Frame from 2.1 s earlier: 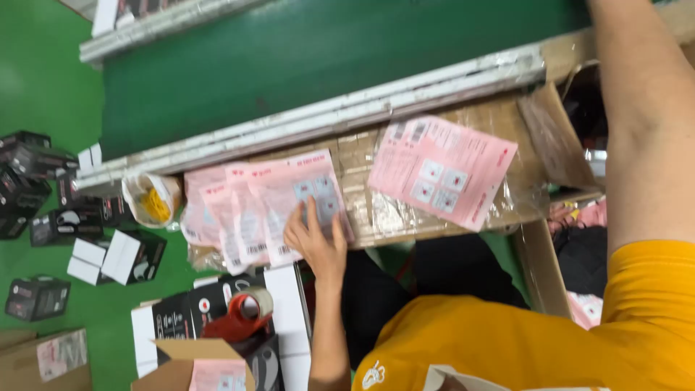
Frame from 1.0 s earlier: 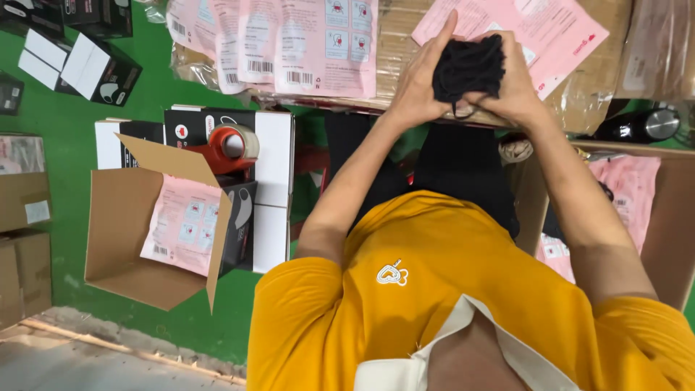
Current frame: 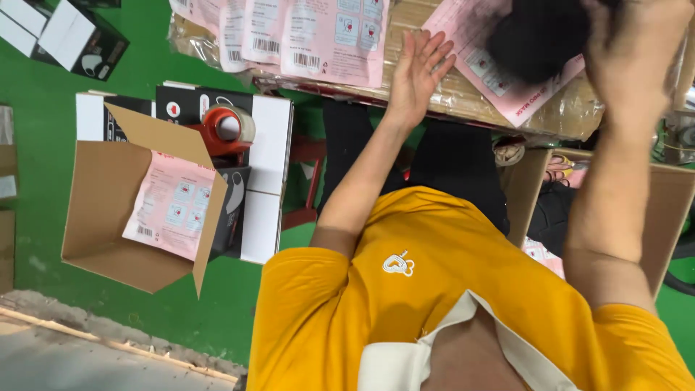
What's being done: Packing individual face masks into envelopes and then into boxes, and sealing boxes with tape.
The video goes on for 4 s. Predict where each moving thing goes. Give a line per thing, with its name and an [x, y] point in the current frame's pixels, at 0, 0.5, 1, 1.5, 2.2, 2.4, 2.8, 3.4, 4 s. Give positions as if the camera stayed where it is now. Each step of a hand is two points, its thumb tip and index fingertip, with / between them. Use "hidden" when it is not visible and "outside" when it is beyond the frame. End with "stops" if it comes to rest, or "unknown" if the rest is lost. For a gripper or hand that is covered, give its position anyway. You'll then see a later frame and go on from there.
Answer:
stack of black face masks: [556, 96] [501, 43] [505, 84] [680, 74] [606, 63] [655, 34] [582, 71] hidden hidden
pink mask envelope: [489, 60] [489, 60] [489, 60] [487, 50] [473, 33] [528, 41] [517, 7] [529, 46] outside
left hand: [407, 41]/[428, 28] [462, 82]/[479, 35] [486, 86]/[502, 52] [575, 55]/[569, 40] [541, 50]/[545, 43] [552, 17]/outside [571, 58]/outside [554, 40]/[545, 10] outside

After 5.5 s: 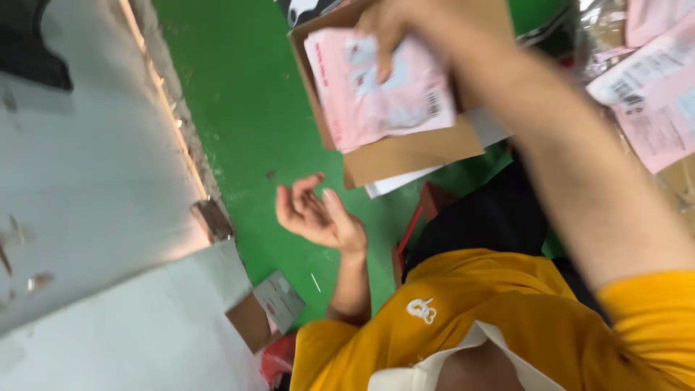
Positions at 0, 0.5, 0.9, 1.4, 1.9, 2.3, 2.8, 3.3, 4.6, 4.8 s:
pink mask envelope: [382, 87] [367, 83] [367, 83] [367, 83] [367, 83] hidden hidden hidden hidden hidden
bunch of filled pink envelopes: [657, 92] outside outside [682, 47] [548, 114] [379, 131] [417, 97] [420, 99] [381, 92] hidden
black printed cardboard mask box: [402, 92] [402, 92] [402, 92] [402, 92] [402, 92] [402, 92] [404, 127] [397, 109] [383, 118] [386, 112]
left hand: [329, 192]/[281, 190] [608, 18]/outside [656, 4]/outside [681, 40]/[644, 8] [507, 170]/[468, 113] [304, 163]/[285, 140] [396, 144]/[382, 93] [405, 140]/[409, 97] [374, 128]/[342, 107] [361, 110]/[333, 96]
right hand: [383, 84]/[358, 49] [535, 73]/[593, 13] [678, 105]/outside [598, 127]/[690, 42] [572, 128]/[594, 77] [379, 129]/[361, 81] [388, 145]/[380, 117] [511, 48]/[502, 21] [394, 104]/[412, 92] [404, 132]/[399, 95]

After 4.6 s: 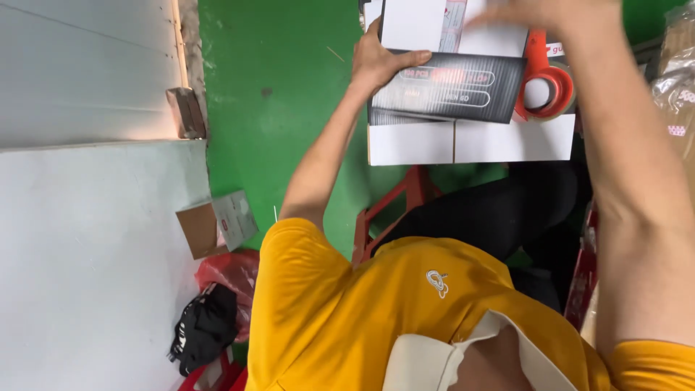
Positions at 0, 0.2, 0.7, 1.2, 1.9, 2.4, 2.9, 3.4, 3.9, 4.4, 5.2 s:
black printed cardboard mask box: [447, 60] [454, 53] [454, 63] [459, 92] [450, 103] [456, 106] [461, 108] [453, 100] [459, 80] [469, 50] outside
orange tape dispenser: [543, 85] [543, 85] [546, 84] [607, 92] [502, 89] [497, 87] [496, 97] [491, 90] [540, 189] [514, 158] [651, 185]
left hand: [424, 67]/[390, 27] [415, 39]/[382, 8] [412, 41]/[399, 15] [460, 41]/[460, 35] [464, 12]/[466, 26] unknown
right hand: [467, 45]/[488, 35] [463, 85]/[476, 36] [512, 121]/[527, 106] [633, 128]/[625, 101] [525, 134]/[519, 118] [515, 132]/[512, 121] [514, 125]/[509, 117] [512, 104]/[507, 99] [552, 220]/[553, 207] [504, 174]/[526, 155] [602, 210]/[618, 199]

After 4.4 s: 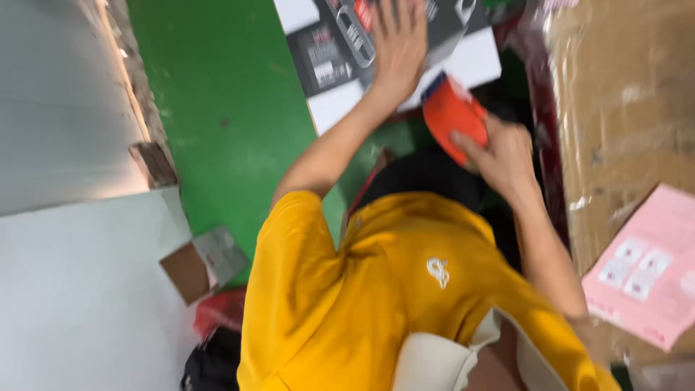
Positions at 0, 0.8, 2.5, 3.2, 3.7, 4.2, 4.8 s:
black printed cardboard mask box: [407, 27] outside hidden hidden hidden hidden hidden
orange tape dispenser: [454, 119] [584, 123] [692, 117] stops
black printed cardboard mask box: [347, 76] [347, 76] hidden [438, 55] [400, 59] [399, 49] [409, 25]
right hand: [457, 140]/[475, 119] [553, 160]/[568, 147] unknown

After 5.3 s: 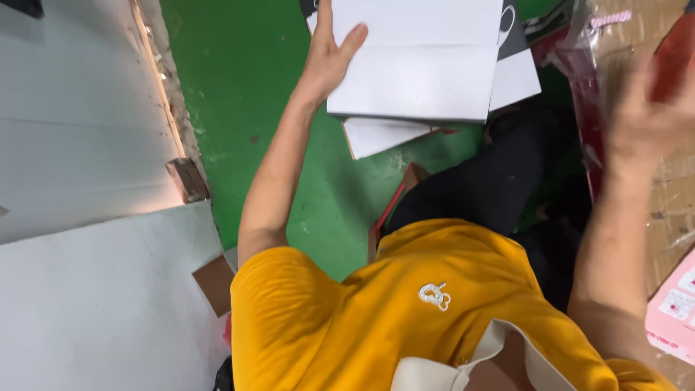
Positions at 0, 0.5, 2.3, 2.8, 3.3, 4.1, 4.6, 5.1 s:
orange tape dispenser: [673, 60] [677, 75] hidden hidden [510, 36] [491, 30] stops
black printed cardboard mask box: [413, 52] [415, 67] [439, 79] [408, 56] [404, 44] [368, 30] [365, 32] [352, 35]
left hand: [364, 28]/outside [367, 37]/outside [363, 72]/[356, 47] [348, 62]/[330, 36] [350, 68]/[378, 41] [366, 103]/[335, 29] [405, 117]/[386, 116] [376, 88]/[382, 62]
right hand: [632, 57]/[666, 30] [654, 86]/[680, 71] unknown

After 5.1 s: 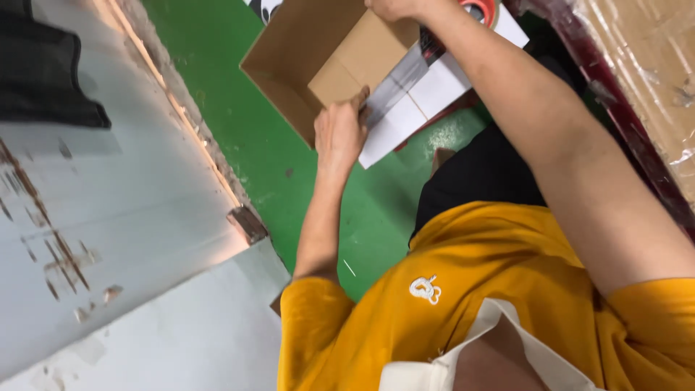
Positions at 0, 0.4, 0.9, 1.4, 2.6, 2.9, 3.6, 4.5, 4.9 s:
black printed cardboard mask box: [335, 67] [330, 47] [394, 108] stops
pink mask envelope: outside outside outside outside outside outside outside [677, 202] outside
left hand: [365, 110]/[366, 86] [377, 138]/[354, 112] [525, 144]/[552, 122] outside [687, 199]/outside [665, 157]/[683, 112] outside outside outside
right hand: [367, 12]/[372, 12] outside unknown

